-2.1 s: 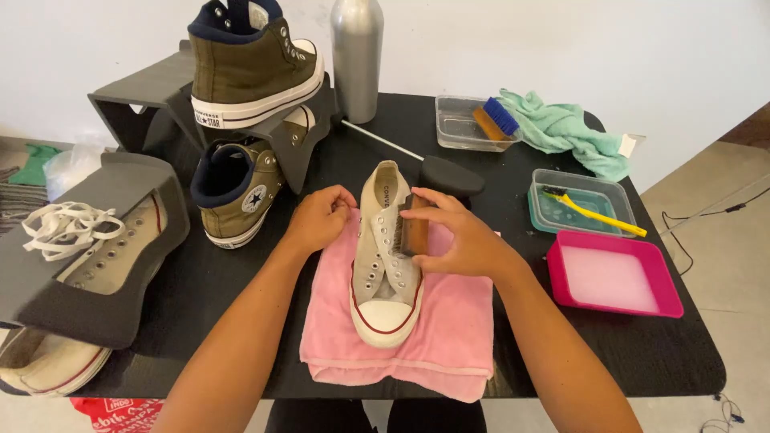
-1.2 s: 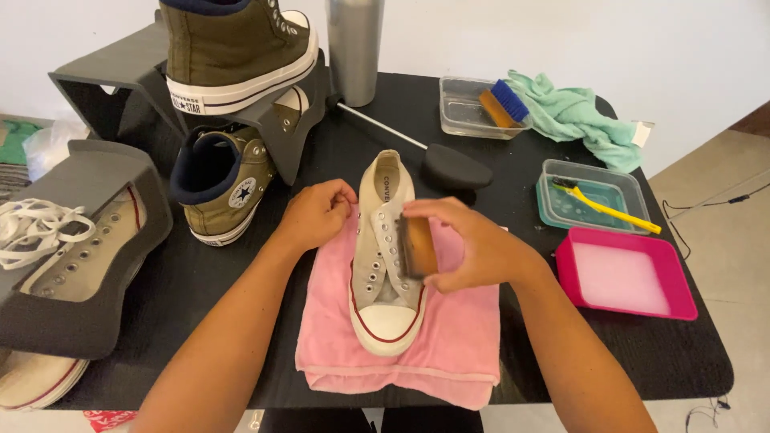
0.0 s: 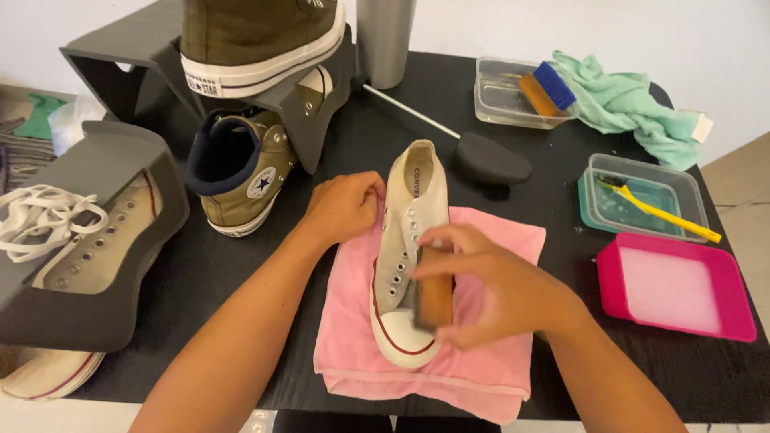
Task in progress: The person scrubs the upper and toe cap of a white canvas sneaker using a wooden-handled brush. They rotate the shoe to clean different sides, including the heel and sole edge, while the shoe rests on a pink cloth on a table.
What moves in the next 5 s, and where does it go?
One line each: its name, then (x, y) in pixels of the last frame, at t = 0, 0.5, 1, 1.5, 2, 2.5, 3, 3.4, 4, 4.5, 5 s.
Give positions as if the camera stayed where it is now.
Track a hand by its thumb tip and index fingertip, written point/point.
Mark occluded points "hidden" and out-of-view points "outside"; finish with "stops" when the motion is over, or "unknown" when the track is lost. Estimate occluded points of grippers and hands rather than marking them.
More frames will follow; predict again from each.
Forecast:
wooden brush with dark bristles: (433, 289) (419, 295) (419, 281) (422, 280) (419, 292) (399, 284) (425, 299) (406, 222) (401, 257) (399, 249) (402, 226)
left hand: (370, 194)/(384, 198) (362, 199)/(382, 203) (362, 197)/(383, 203) (363, 198)/(383, 203) (363, 198)/(382, 202) (363, 198)/(382, 204) (360, 199)/(382, 204) (354, 188)/(371, 185) (367, 184)/(372, 175) (369, 185)/(375, 182) (357, 179)/(375, 182)
right hand: (444, 345)/(410, 277) (429, 345)/(401, 270) (429, 332)/(400, 243) (430, 336)/(410, 235) (430, 345)/(402, 251) (408, 334)/(383, 248) (452, 345)/(402, 268) (412, 268)/(392, 211) (411, 308)/(384, 251) (406, 295)/(380, 243) (411, 270)/(386, 201)

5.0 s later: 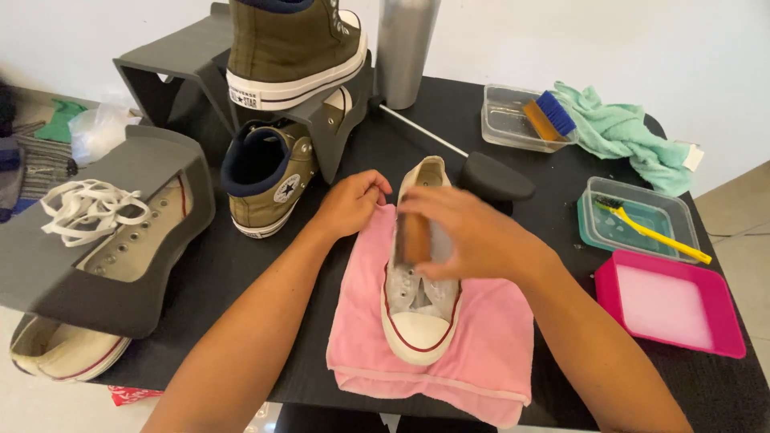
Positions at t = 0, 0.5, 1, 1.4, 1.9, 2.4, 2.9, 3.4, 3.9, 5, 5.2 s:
wooden brush with dark bristles: (415, 232) (423, 215) (445, 252) (439, 266) (456, 219) (461, 220) (429, 239) (419, 217) (419, 213) (424, 207) (423, 272)
left hand: (372, 190)/(387, 193) (380, 192)/(390, 184) (398, 201)/(398, 188) (397, 203)/(397, 187) (396, 206)/(395, 192) (402, 207)/(392, 188) (401, 207)/(392, 183) (377, 187)/(386, 184) (365, 189)/(382, 180) (369, 194)/(388, 186) (369, 195)/(388, 187)
right hand: (421, 274)/(401, 209) (425, 262)/(417, 199) (462, 292)/(422, 231) (458, 309)/(416, 237) (465, 261)/(450, 184) (466, 266)/(451, 186) (439, 285)/(412, 208) (419, 259)/(409, 192) (422, 253)/(410, 184) (424, 249)/(410, 182) (442, 315)/(397, 246)

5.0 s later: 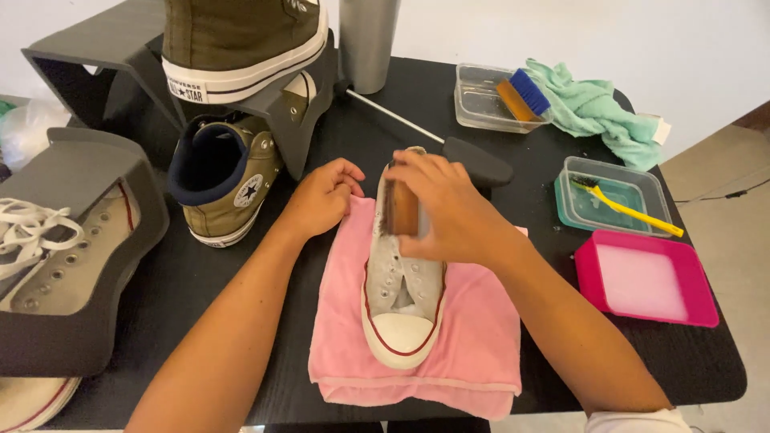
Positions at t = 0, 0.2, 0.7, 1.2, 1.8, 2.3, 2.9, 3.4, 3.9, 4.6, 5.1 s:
wooden brush with dark bristles: (402, 202) (405, 274) (403, 251) (392, 282) (388, 260) (388, 310) (400, 297) (428, 278) (432, 247) (427, 242) (463, 170)
right hand: (404, 247)/(385, 177) (428, 318)/(375, 248) (408, 302)/(384, 220) (398, 333)/(376, 243) (395, 310)/(374, 226) (405, 355)/(361, 265) (417, 337)/(377, 259) (441, 326)/(406, 239) (427, 297)/(425, 205) (423, 293)/(423, 201) (441, 200)/(484, 139)

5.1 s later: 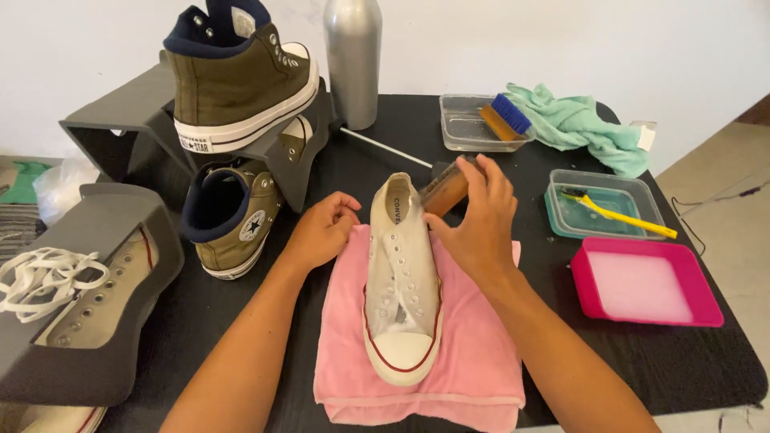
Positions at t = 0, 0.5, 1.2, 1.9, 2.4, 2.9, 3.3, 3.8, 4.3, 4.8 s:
wooden brush with dark bristles: (446, 190) (421, 256) (420, 214) (401, 268) (417, 262) (412, 289) (414, 291) (415, 293) (415, 294) (409, 291)
right hand: (429, 220)/(461, 160) (428, 305)/(414, 221) (416, 254)/(423, 178) (411, 312)/(393, 232) (419, 306)/(406, 232) (414, 335)/(397, 260) (417, 336)/(400, 266) (417, 341)/(400, 267) (421, 339)/(401, 271) (414, 337)/(396, 266)

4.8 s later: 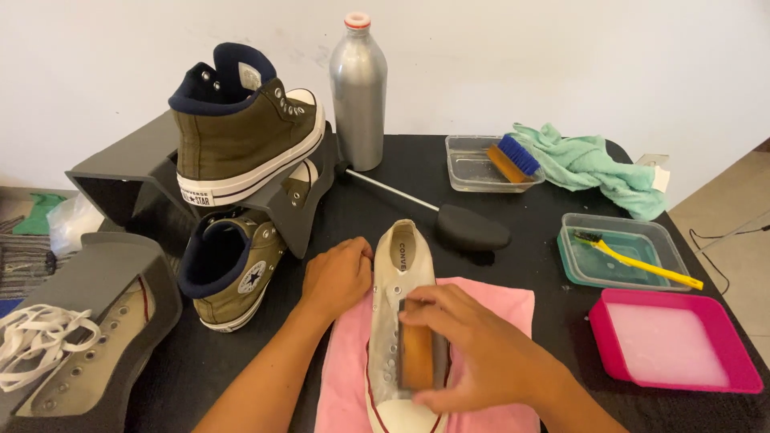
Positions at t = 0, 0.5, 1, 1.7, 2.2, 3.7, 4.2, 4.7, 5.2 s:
wooden brush with dark bristles: (415, 349) (423, 358) (430, 366) (427, 329) (421, 356) (384, 262) (385, 266) (420, 300) (434, 279)
right hand: (421, 401)/(402, 320) (435, 414)/(397, 342) (440, 417)/(403, 350) (428, 374)/(408, 302) (434, 412)/(395, 341) (384, 308)/(371, 252) (387, 314)/(373, 256) (418, 347)/(412, 287) (430, 322)/(428, 262)

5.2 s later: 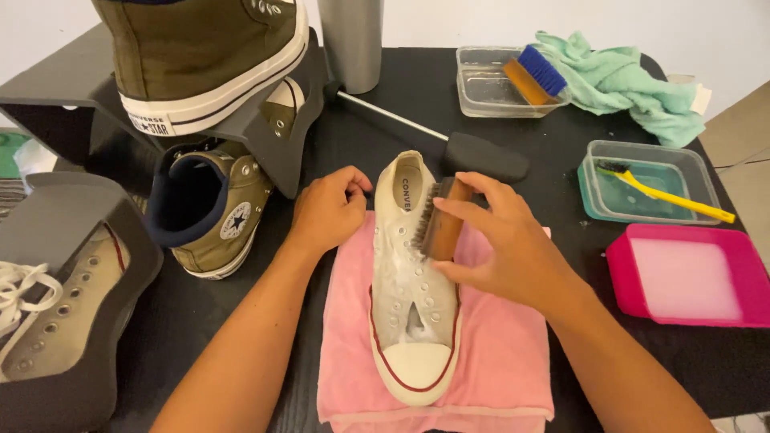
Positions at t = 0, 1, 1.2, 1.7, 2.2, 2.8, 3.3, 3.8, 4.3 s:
wooden brush with dark bristles: (443, 221) (423, 332) (407, 308) (439, 302) (448, 236) (441, 241) (443, 242) (467, 251) (491, 218)
left hand: (350, 195)/(368, 193) (351, 195)/(369, 194) (352, 194)/(371, 193) (352, 194)/(369, 195) (355, 200)/(371, 192) (357, 203)/(371, 197) (356, 203)/(370, 202) (381, 210)/(394, 199) (383, 154)/(406, 158)
right hand: (437, 268)/(437, 202) (439, 401)/(401, 304) (417, 368)/(393, 283) (457, 355)/(420, 287) (453, 290)/(440, 214) (442, 293)/(435, 217) (445, 287)/(444, 209) (468, 298)/(463, 219) (490, 262)/(488, 189)

